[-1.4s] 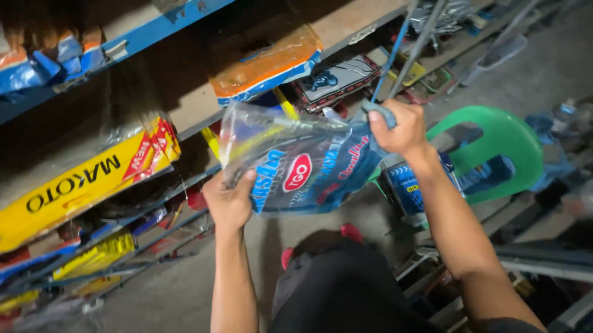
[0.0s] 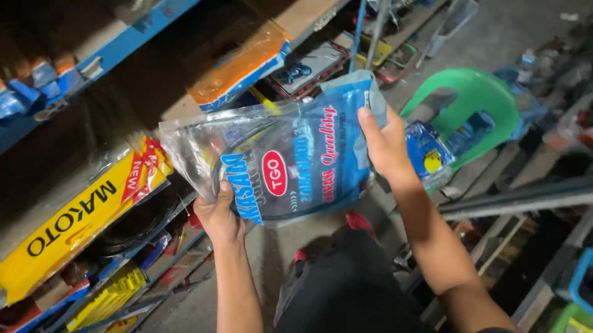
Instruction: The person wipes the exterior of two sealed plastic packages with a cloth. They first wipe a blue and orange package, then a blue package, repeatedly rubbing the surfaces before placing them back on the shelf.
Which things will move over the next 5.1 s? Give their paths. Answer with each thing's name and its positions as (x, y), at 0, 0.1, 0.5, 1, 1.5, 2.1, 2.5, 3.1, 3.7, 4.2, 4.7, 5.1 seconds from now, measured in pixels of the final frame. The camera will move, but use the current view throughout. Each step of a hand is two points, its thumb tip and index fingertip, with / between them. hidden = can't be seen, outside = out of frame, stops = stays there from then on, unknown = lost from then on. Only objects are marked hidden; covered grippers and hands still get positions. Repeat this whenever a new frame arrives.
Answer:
small gray-blue cloth: (374, 104) (386, 103) (389, 124) (387, 112) (392, 93) (259, 152) (394, 108) (393, 119) (436, 144) hidden hidden hidden
left hand: (230, 179)/(223, 175) (238, 180)/(227, 175) (347, 158)/(331, 120) (315, 151)/(304, 158) (286, 167)/(280, 172) (270, 178)/(264, 189) (251, 166)/(245, 169) (263, 149)/(261, 152) (304, 149)/(266, 136) (322, 166)/(311, 137) (306, 148)/(318, 140) (313, 168)/(311, 140)
right hand: (360, 110)/(361, 118) (369, 109)/(372, 122) (376, 138)/(386, 130) (383, 123)/(388, 128) (391, 97)/(398, 112) (247, 160)/(260, 143) (414, 83)/(406, 96) (394, 123)/(389, 136) (405, 147)/(412, 152) (373, 197)/(377, 178) (320, 189)/(320, 146) (326, 159)/(324, 118)

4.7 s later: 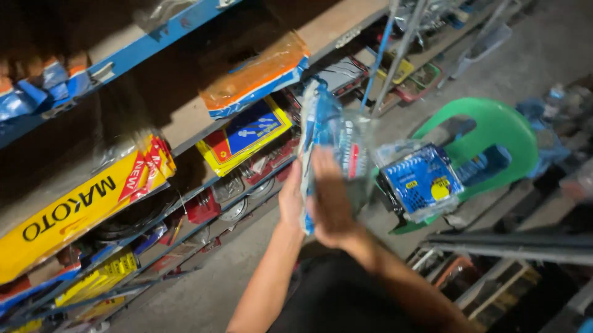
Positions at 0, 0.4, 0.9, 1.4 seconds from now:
left hand: (299, 153)/(311, 145) (305, 175)/(304, 146) (289, 181)/(297, 149) (244, 176)/(276, 161)
right hand: (312, 196)/(313, 153) (319, 166)/(316, 124) (316, 158)/(300, 123) (287, 185)/(263, 153)

